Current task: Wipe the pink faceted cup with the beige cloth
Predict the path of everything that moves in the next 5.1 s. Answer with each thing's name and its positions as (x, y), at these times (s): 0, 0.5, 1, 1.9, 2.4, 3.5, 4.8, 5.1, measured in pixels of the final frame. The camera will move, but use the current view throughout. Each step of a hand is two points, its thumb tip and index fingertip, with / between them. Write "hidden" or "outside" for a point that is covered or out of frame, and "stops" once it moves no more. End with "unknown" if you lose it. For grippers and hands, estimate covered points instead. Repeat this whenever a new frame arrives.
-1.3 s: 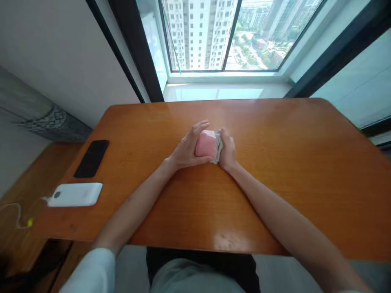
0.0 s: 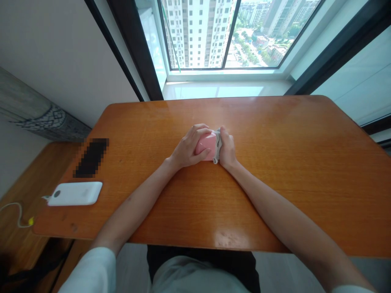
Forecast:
beige cloth: (218, 146) (217, 147) (218, 146) (220, 145) (217, 148) (220, 139) stops
left hand: (211, 152)/(212, 133) (206, 129)/(209, 130) (212, 156)/(213, 135) (214, 161)/(214, 136) (212, 135)/(208, 133) (197, 127)/(209, 132) stops
right hand: (221, 124)/(218, 144) (220, 126)/(216, 147) (222, 124)/(217, 144) (222, 123)/(218, 141) (220, 129)/(213, 150) (211, 133)/(216, 147) stops

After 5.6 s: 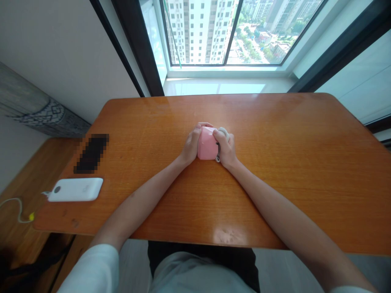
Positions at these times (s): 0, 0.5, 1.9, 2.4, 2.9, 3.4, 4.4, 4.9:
beige cloth: (223, 135) (223, 135) hidden (220, 147) (224, 142) (221, 140) (225, 138) (223, 148)
left hand: (199, 124)/(210, 129) (199, 124)/(210, 130) (217, 147)/(212, 129) (211, 140)/(213, 122) (218, 159)/(213, 129) (211, 134)/(212, 134) (201, 127)/(207, 123) (205, 142)/(213, 120)

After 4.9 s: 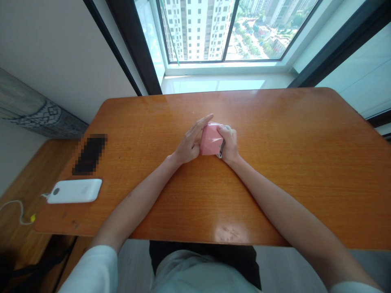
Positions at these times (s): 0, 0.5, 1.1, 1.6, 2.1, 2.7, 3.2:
left hand: (204, 140)/(212, 117) (212, 158)/(217, 124) (218, 158)/(218, 124) (218, 159)/(217, 125) (218, 159)/(218, 124) (218, 159)/(217, 121) (214, 140)/(214, 126)
right hand: (217, 124)/(218, 140) (220, 119)/(215, 128) (223, 116)/(214, 127) (222, 115)/(213, 127) (224, 114)/(213, 128) (228, 112)/(212, 128) (219, 126)/(213, 143)

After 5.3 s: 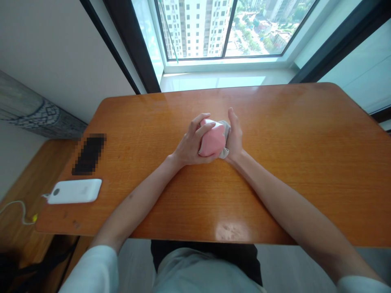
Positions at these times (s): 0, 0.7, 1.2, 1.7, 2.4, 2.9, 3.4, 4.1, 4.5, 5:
beige cloth: (226, 140) (228, 139) (221, 140) (218, 152) (224, 146) (221, 139) (219, 154) (225, 139) (228, 153) (227, 153)
left hand: (218, 162)/(214, 124) (220, 163)/(218, 121) (205, 124)/(213, 115) (204, 134)/(211, 121) (210, 156)/(213, 120) (197, 131)/(211, 113) (208, 147)/(211, 120) (208, 145)/(214, 117) (225, 159)/(221, 120) (224, 156)/(221, 121)
right hand: (232, 109)/(203, 127) (232, 113)/(204, 130) (212, 126)/(218, 146) (215, 126)/(210, 145) (229, 111)/(205, 130) (205, 133)/(217, 147) (215, 124)/(212, 142) (211, 134)/(217, 148) (226, 114)/(217, 130) (225, 114)/(217, 131)

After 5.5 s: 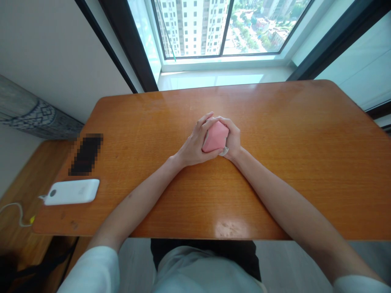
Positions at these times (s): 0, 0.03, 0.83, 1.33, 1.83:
left hand: (223, 154)/(218, 119) (223, 154)/(218, 119) (222, 155)/(218, 119) (217, 158)/(220, 125) (214, 139)/(211, 119)

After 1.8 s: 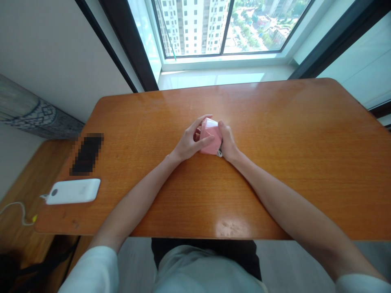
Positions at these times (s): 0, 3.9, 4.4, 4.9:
beige cloth: (220, 151) (223, 150) (220, 137) (217, 152)
left hand: (215, 138)/(212, 118) (218, 154)/(216, 120) (203, 120)/(214, 115) (208, 139)/(212, 119)
right hand: (218, 119)/(205, 137) (226, 104)/(204, 124) (202, 133)/(213, 144) (218, 111)/(207, 131)

